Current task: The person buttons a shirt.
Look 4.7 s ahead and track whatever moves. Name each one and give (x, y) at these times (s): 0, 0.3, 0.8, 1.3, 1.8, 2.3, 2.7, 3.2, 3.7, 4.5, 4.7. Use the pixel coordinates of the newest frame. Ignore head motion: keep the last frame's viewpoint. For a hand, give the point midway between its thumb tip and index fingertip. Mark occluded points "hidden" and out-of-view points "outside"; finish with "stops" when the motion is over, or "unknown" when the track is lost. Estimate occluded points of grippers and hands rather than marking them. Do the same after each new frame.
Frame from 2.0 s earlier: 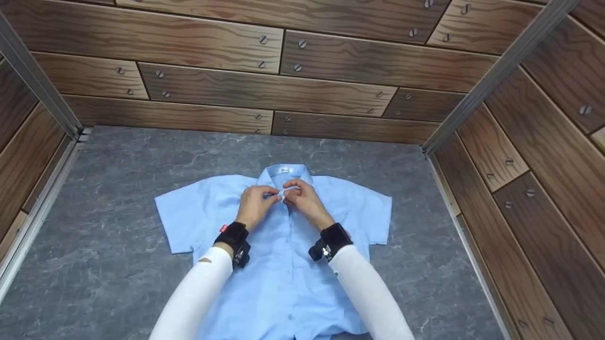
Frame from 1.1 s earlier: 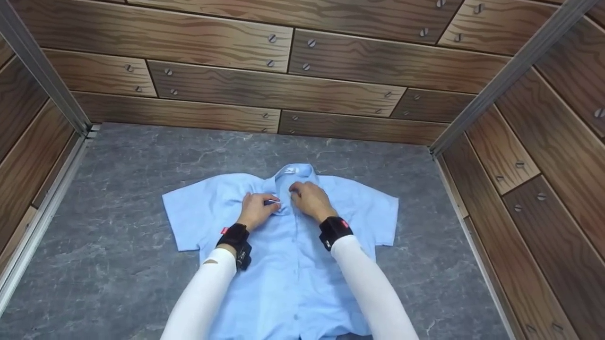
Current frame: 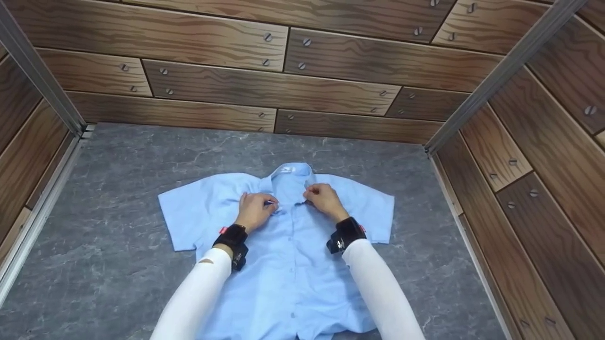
left hand: (287, 209) (293, 202) (294, 202) (296, 203) (297, 204) (296, 202) (296, 202) (297, 202) (295, 198) stops
right hand: (315, 199) (310, 196) (304, 200) (303, 202) (303, 202) (301, 202) (300, 202) (302, 204) stops

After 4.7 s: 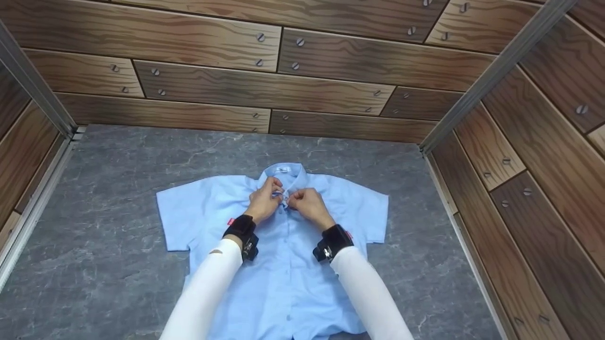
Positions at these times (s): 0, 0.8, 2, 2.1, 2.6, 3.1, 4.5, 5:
left hand: (291, 196) (294, 193) (289, 190) (289, 188) (285, 182) (280, 197) (280, 199) (283, 207)
right hand: (300, 208) (301, 205) (300, 191) (301, 190) (304, 183) (304, 184) (302, 197) (289, 198)

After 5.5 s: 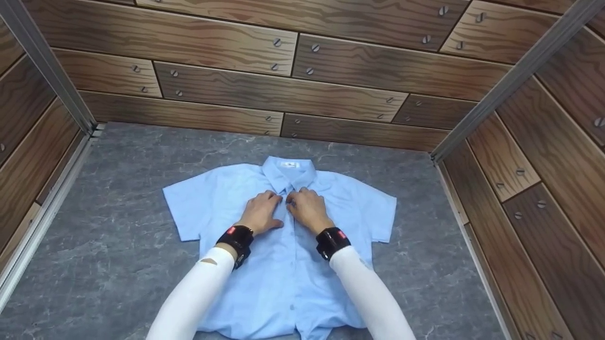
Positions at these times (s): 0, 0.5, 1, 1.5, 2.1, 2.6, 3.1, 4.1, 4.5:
left hand: (291, 214) (296, 203) (295, 202) (293, 203) (292, 204) (293, 205) (299, 207) stops

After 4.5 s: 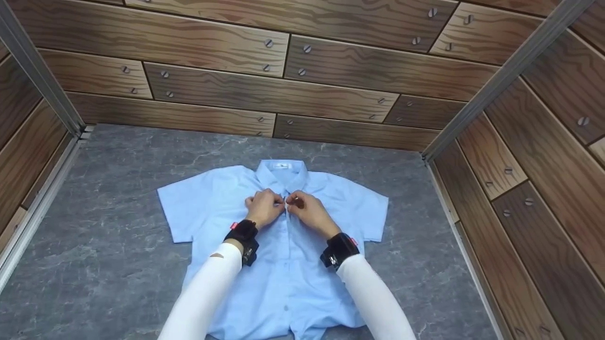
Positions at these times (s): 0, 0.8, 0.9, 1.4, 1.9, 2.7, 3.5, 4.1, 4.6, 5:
light blue short-sleeved shirt: (280, 243) (280, 243) (280, 243) (280, 243) (280, 243) (280, 242) (280, 242) (280, 239) (282, 231) (280, 230)
left hand: (294, 211) (295, 211) (296, 210) (295, 207) (294, 209) (294, 201) (291, 206) (269, 221) (270, 212) (274, 211)
right hand: (298, 208) (298, 208) (299, 208) (301, 210) (302, 210) (299, 223) (304, 220) (317, 216) unknown

